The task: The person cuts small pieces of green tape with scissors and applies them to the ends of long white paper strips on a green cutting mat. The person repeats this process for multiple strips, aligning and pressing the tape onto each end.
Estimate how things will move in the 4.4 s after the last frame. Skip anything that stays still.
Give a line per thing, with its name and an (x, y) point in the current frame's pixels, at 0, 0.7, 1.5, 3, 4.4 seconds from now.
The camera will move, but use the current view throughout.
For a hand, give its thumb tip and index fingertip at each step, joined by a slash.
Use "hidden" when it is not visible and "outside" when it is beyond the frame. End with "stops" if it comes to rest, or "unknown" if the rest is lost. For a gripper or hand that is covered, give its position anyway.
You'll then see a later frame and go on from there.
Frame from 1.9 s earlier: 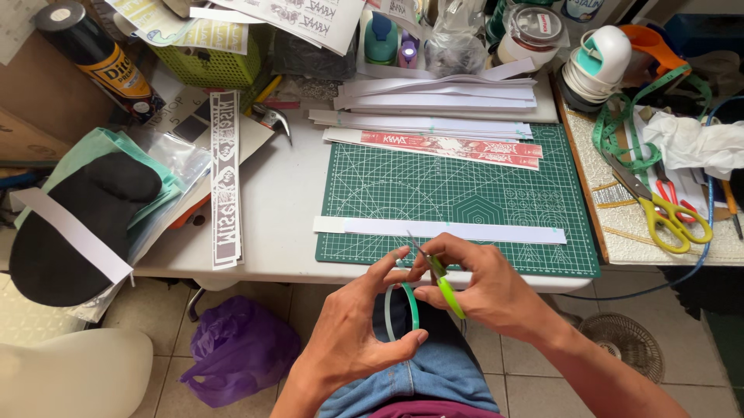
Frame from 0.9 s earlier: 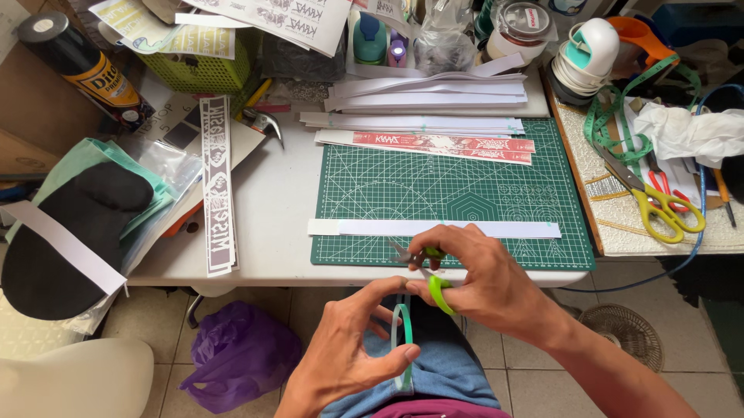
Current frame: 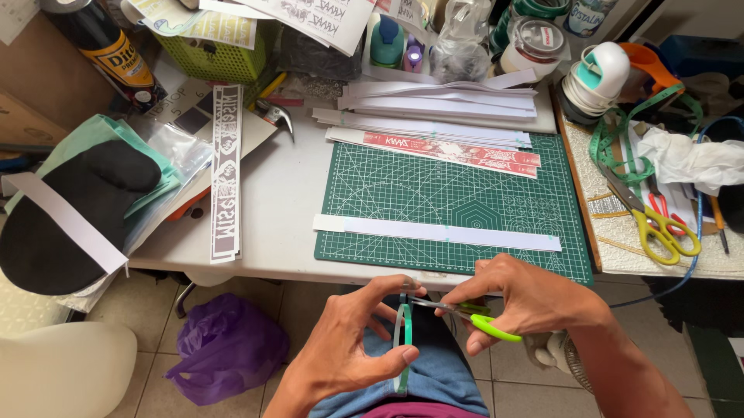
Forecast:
small green-handled scissors: (467, 311) (464, 306) (421, 283) (417, 259) (464, 313)
green tape roll: (403, 333) (402, 336) (384, 297) (402, 327) (398, 352)
small piece of green tape: hidden (406, 290) (356, 243) (367, 265) (361, 258)
left hand: (412, 354)/(412, 280) (411, 357)/(414, 286) (400, 318)/(357, 228) (405, 370)/(369, 246) (403, 391)/(357, 243)
right hand: (472, 362)/(441, 312) (471, 349)/(446, 309) (401, 306)/(400, 262) (405, 286)/(409, 229) (465, 363)/(442, 320)

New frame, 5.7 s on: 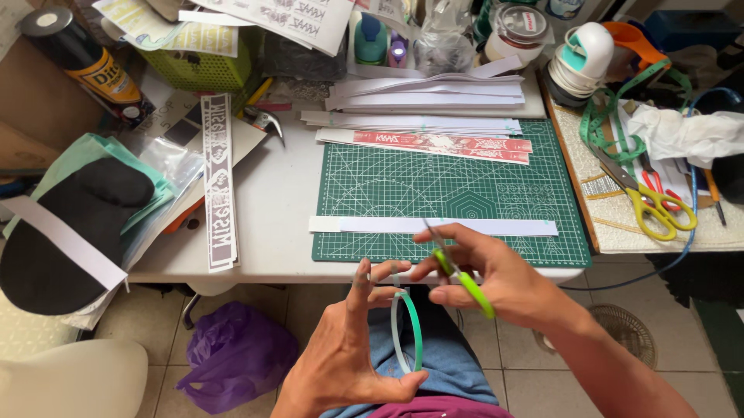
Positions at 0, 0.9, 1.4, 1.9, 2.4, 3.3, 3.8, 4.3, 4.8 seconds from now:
small green-handled scissors: (452, 268) (443, 260) (437, 262) (474, 306) (468, 309) (466, 301) (420, 199) (389, 176) (389, 176)
green tape roll: (407, 333) (411, 332) (409, 340) (399, 337) (404, 342) (401, 339) (359, 277) (346, 196) (346, 183)
small piece of green tape: hidden hidden hidden hidden hidden (405, 293) (413, 257) (420, 225) (426, 196)
small piece of green tape: (363, 268) (365, 266) (364, 267) (347, 256) (359, 259) (357, 260) hidden hidden hidden
small piece of green tape: (395, 279) (361, 279) (361, 281) (344, 270) (355, 273) (353, 275) hidden hidden hidden
left hand: (424, 374)/(358, 253) (426, 370)/(362, 251) (421, 373)/(361, 248) (409, 372)/(344, 242) (415, 377)/(354, 244) (412, 375)/(350, 245) (378, 303)/(310, 211) (362, 218)/(337, 135) (423, 257)/(396, 180)
right hand: (435, 301)/(417, 242) (417, 289)/(411, 221) (418, 289)/(413, 224) (477, 357)/(445, 311) (472, 357)/(437, 308) (469, 343)/(437, 305) (418, 214)/(428, 205) (416, 203)/(415, 190) (462, 234)/(450, 225)

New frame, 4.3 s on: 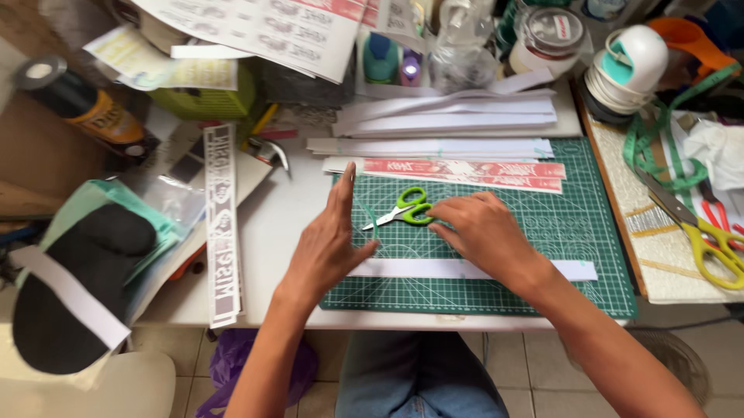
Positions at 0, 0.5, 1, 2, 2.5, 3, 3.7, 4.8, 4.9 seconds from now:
small piece of green tape: (442, 274) (453, 232) (505, 259) (579, 298) (582, 301) (582, 301) hidden (585, 279) (586, 277)
left hand: (376, 246)/(346, 163) (441, 300)/(408, 225) (452, 328)/(468, 306) (561, 293)/(575, 221) (565, 293)/(575, 225) (573, 299)/(570, 226) (571, 298)/(577, 222) stops
right hand: (434, 231)/(433, 216) (485, 271)/(471, 258) (480, 297)/(491, 283) (620, 347)/(617, 336) (636, 355)/(628, 345) (637, 358)/(628, 348) (642, 372)/(623, 348) (604, 344)/(591, 318) (604, 340)/(591, 317)

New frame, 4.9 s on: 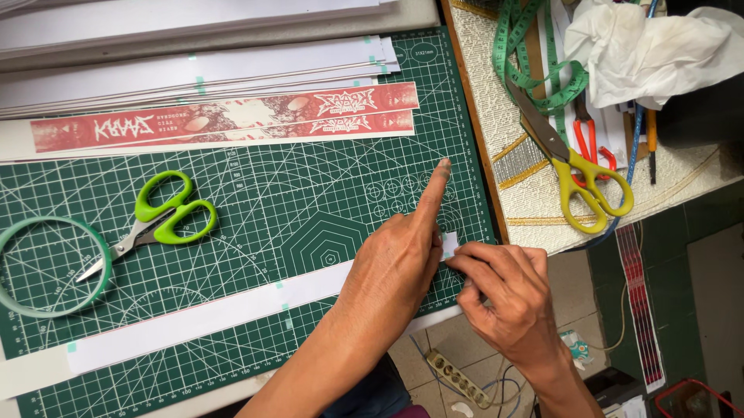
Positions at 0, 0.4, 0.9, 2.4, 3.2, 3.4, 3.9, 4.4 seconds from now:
small piece of green tape: (444, 166) (444, 166) (444, 165) hidden (234, 367) (242, 365) (220, 382) (179, 312)
small piece of green tape: hidden hidden hidden hidden (223, 386) (187, 389) (87, 396) (55, 405)
left hand: (438, 245)/(436, 160) (438, 244)/(437, 161) (437, 244)/(434, 161) outside/(228, 337) outside/(212, 359) outside/(80, 416) (214, 396)/(80, 368) (158, 393)/(62, 369)
right hand: (468, 280)/(456, 261) (468, 277)/(455, 260) (468, 275)/(455, 258) (509, 224)/(514, 209) (253, 367)/(256, 334) (250, 370)/(257, 334) (230, 385)/(228, 339) (186, 316)/(152, 280)

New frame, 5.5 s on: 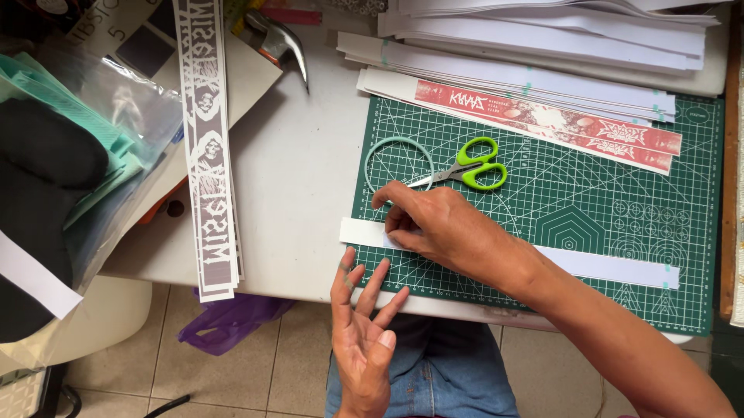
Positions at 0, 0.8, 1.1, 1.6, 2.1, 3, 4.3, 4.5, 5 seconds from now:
small piece of green tape: (345, 276) (349, 269) (345, 273) (317, 187) (320, 191) (320, 193) (313, 192) stops
left hand: (390, 330)/(349, 260) (386, 332)/(350, 255) (386, 337)/(348, 261) (373, 230)/(326, 176) (378, 231)/(327, 178) (383, 232)/(329, 178) (379, 231)/(323, 178) (379, 230)/(322, 178) (372, 226)/(316, 176)
right hand: (388, 234)/(378, 205) (385, 236)/(383, 208) (385, 236)/(386, 216) (387, 237)/(389, 211) (393, 239)/(396, 215) (394, 239)/(401, 221) (391, 240)/(400, 222) (389, 240)/(398, 222) (385, 235)/(395, 218)

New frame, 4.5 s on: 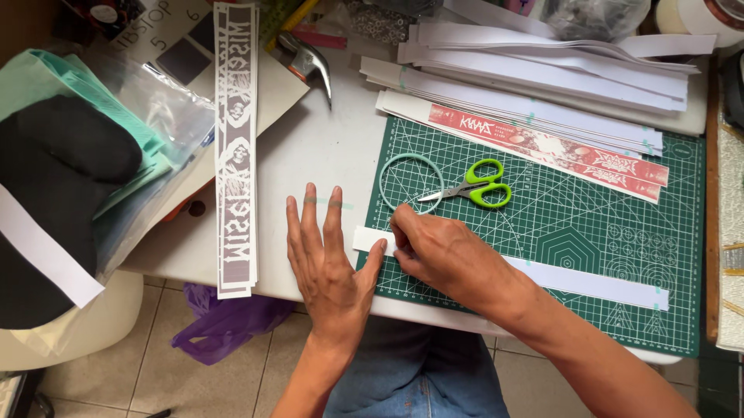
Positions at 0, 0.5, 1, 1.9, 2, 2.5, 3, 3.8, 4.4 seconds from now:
long white paper strip: (511, 268) (511, 268) (511, 268) (526, 273) (531, 273) (538, 278) (531, 273) (723, 333) (628, 228)
small piece of green tape: (325, 202) (322, 200) (317, 197) (282, 195) (282, 190) (305, 197) (301, 184) (339, 166) outside
left hand: (384, 243)/(335, 188) (378, 239)/(330, 187) (360, 233)/(312, 183) (339, 230)/(291, 183) (338, 227)/(287, 180) (343, 233)/(302, 183) (349, 213)/(304, 174) (401, 220)/(358, 155) outside
right hand: (395, 252)/(405, 235) (390, 248)/(401, 232) (522, 341)/(535, 320) (493, 365)/(503, 353) (491, 366)/(500, 351) (489, 357)/(497, 342) (486, 356)/(491, 342) (470, 363)/(477, 350) (574, 239)/(565, 201)

